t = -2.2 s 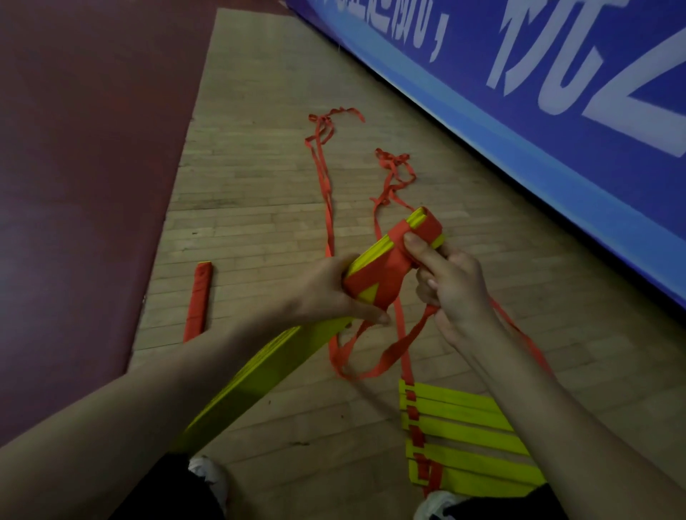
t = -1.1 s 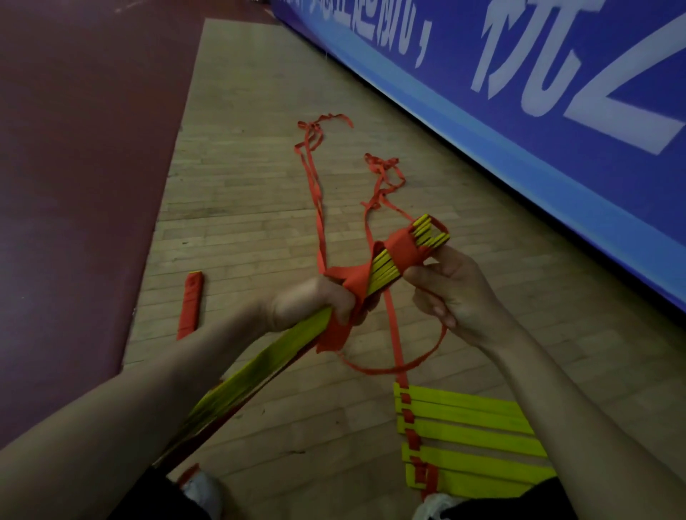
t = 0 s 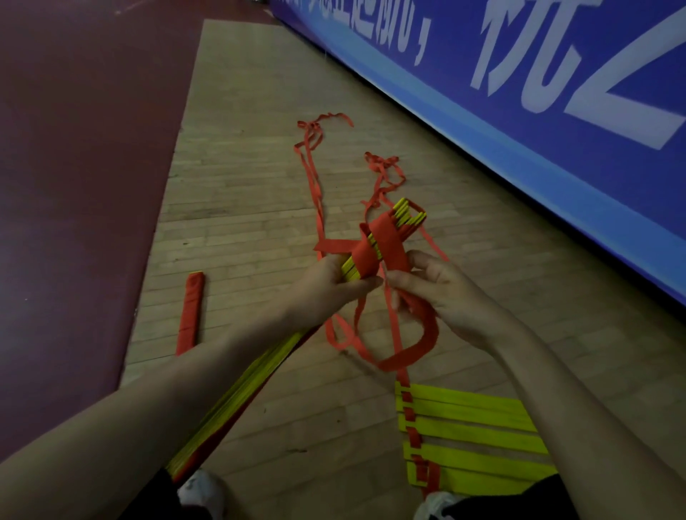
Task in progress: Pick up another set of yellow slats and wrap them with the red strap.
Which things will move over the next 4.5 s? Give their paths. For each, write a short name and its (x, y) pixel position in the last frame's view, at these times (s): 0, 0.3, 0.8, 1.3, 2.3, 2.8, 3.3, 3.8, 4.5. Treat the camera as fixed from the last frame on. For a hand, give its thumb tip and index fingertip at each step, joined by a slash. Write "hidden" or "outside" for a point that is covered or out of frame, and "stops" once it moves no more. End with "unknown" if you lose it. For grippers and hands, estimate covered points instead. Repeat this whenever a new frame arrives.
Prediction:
bundle of yellow slats: (309, 319) (311, 321) (292, 322) (310, 315) (348, 281) (320, 274) (324, 295) (331, 296) (313, 255)
red strap: (427, 327) (386, 323) (419, 330) (436, 322) (442, 309) (432, 315) (430, 316) (424, 310) (412, 284)
left hand: (377, 278)/(367, 283) (373, 295)/(374, 273) (359, 287)/(345, 280) (370, 287)/(367, 289) (364, 286)/(375, 232) (348, 281)/(360, 236) (356, 297)/(387, 269) (369, 307)/(353, 269) (340, 257)/(324, 235)
right hand: (386, 277)/(384, 278) (382, 288)/(365, 280) (390, 282)/(397, 275) (404, 267)/(399, 237) (428, 222)/(433, 232) (411, 243)/(407, 255) (416, 237)/(417, 253) (415, 225)/(417, 248) (386, 241)/(390, 248)

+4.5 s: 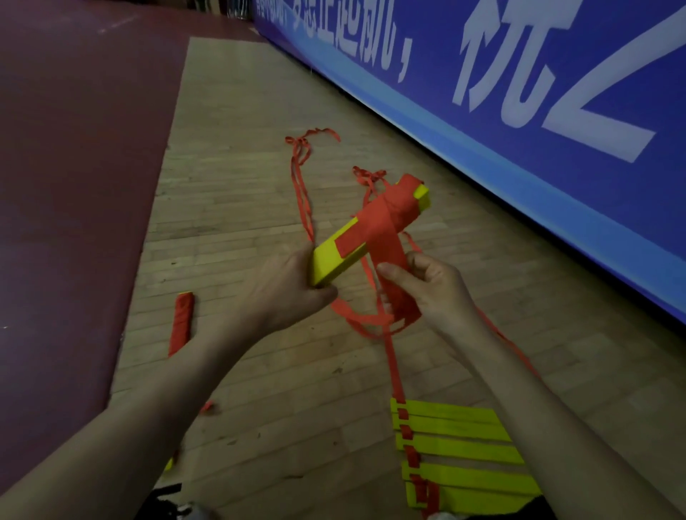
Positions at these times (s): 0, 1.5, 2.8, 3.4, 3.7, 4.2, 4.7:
bundle of yellow slats: (305, 281) (313, 324) (314, 307) (321, 314) (317, 304) (312, 301) (323, 314)
red strap: (405, 309) (418, 334) (403, 333) (401, 337) (411, 325) (417, 342) (410, 352)
left hand: (333, 282)/(316, 260) (354, 319)/(373, 247) (332, 306)/(359, 288) (352, 321)/(355, 257) (339, 312)/(361, 234) (336, 313)/(349, 264) (336, 340)/(346, 331)
right hand: (378, 266)/(382, 274) (393, 257)/(401, 273) (393, 266)/(383, 255) (393, 260)/(395, 269) (384, 274)/(391, 276) (389, 266)/(390, 279) (388, 268)/(386, 283)

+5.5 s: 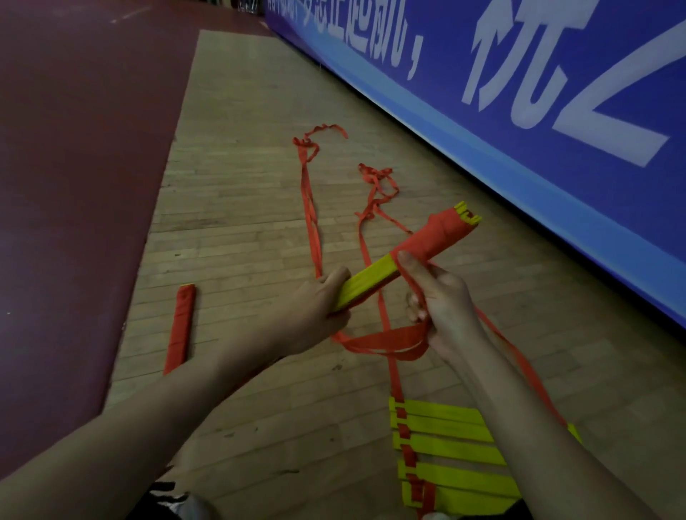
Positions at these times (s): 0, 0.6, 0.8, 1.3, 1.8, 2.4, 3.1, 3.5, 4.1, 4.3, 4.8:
bundle of yellow slats: (327, 306) (345, 302) (340, 302) (326, 301) (329, 291) (339, 295) (351, 303) (332, 302) (339, 283) (351, 284) (363, 295)
red strap: (413, 339) (420, 341) (416, 341) (409, 323) (413, 328) (406, 341) (410, 327) (407, 326) (418, 318) (420, 331) (416, 337)
left hand: (349, 308)/(349, 275) (347, 312)/(370, 321) (356, 305)/(367, 323) (358, 303)/(371, 260) (353, 285)/(364, 278) (355, 286)/(362, 283) (358, 321)/(352, 276) (353, 309)/(367, 263) (352, 306)/(360, 274) (357, 306)/(373, 274) (360, 318)/(379, 311)
right hand: (400, 251)/(401, 271) (394, 274)/(384, 263) (407, 257)/(409, 280) (416, 243)/(425, 270) (389, 261)/(390, 254) (380, 263)/(388, 263) (414, 244)/(424, 269) (405, 248)/(408, 271) (405, 265)/(404, 262) (405, 252)/(414, 260) (413, 256)/(412, 266)

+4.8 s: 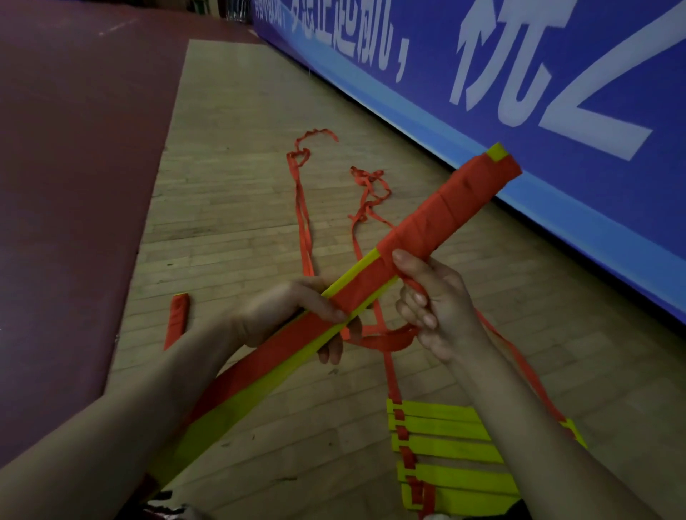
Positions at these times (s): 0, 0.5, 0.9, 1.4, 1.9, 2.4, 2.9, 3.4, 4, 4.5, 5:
bundle of yellow slats: (348, 297) (348, 298) (330, 278) (344, 285) (349, 293) (319, 305) (348, 287) (360, 293) (336, 272) (348, 276) (364, 288)
left hand: (346, 320)/(367, 313) (359, 313)/(358, 252) (341, 302)/(334, 242) (344, 305)/(356, 283) (370, 296)/(372, 277) (346, 302)/(351, 260) (356, 292)/(362, 289) (366, 341)/(367, 283) (334, 307)/(339, 247) (344, 309)/(359, 266) (352, 315)/(362, 301)
right hand: (396, 257)/(396, 267) (396, 248)/(406, 268) (381, 276)/(373, 285) (393, 258)/(388, 252) (391, 258)/(387, 268) (384, 257)/(383, 267) (387, 260)/(392, 256) (391, 255)/(399, 271) (384, 269)/(370, 279) (389, 258)/(390, 247) (395, 257)/(393, 265)

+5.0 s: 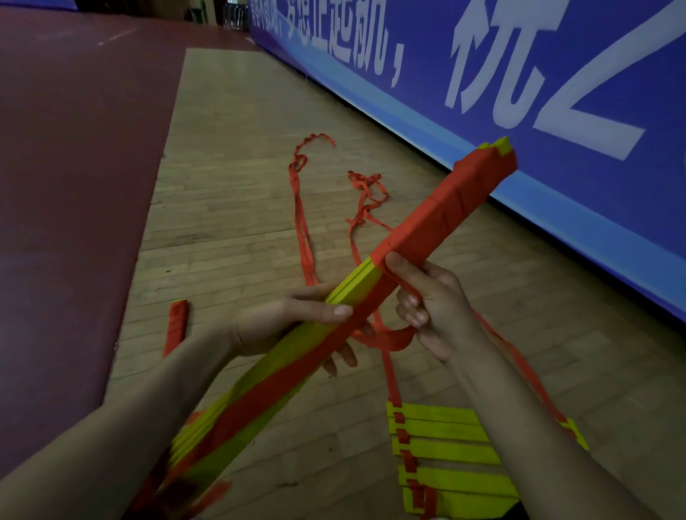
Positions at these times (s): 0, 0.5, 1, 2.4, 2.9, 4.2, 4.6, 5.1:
bundle of yellow slats: (359, 292) (362, 293) (339, 273) (376, 283) (349, 268) (376, 277) (385, 279) (356, 257)
left hand: (347, 319)/(358, 304) (346, 326)/(363, 266) (328, 308)/(339, 252) (359, 341)/(353, 274) (331, 307)/(334, 258) (356, 316)/(359, 305) (350, 334)/(347, 285) (328, 316)/(333, 263)
right hand: (388, 260)/(387, 268) (394, 254)/(407, 273) (378, 275)/(372, 286) (392, 252)/(397, 267) (378, 276)/(364, 290) (394, 250)/(395, 267) (401, 247)/(416, 278) (380, 274)/(372, 283)

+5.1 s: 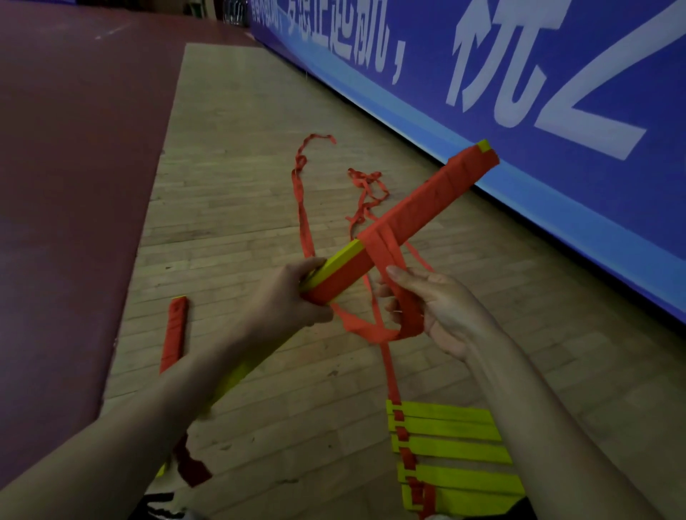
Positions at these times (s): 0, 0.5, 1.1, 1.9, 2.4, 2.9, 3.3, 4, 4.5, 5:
bundle of yellow slats: (359, 255) (380, 245) (390, 263) (361, 256) (370, 248) (391, 260) (404, 259) (368, 250) (369, 246) (391, 258)
left hand: (330, 314)/(336, 260) (345, 319)/(359, 281) (367, 349)/(369, 315) (340, 317)/(334, 282) (345, 320)/(342, 283) (340, 326)/(351, 315) (373, 341)/(362, 261) (339, 314)/(342, 251) (351, 314)/(354, 254) (346, 326)/(381, 300)
right hand: (383, 272)/(375, 281) (395, 259)/(397, 252) (391, 256)/(393, 270) (384, 268)/(374, 281) (390, 268)/(398, 264) (391, 260)/(393, 257) (389, 250)/(401, 261) (383, 278)/(373, 281) (387, 273)/(391, 269) (393, 273)/(390, 259)

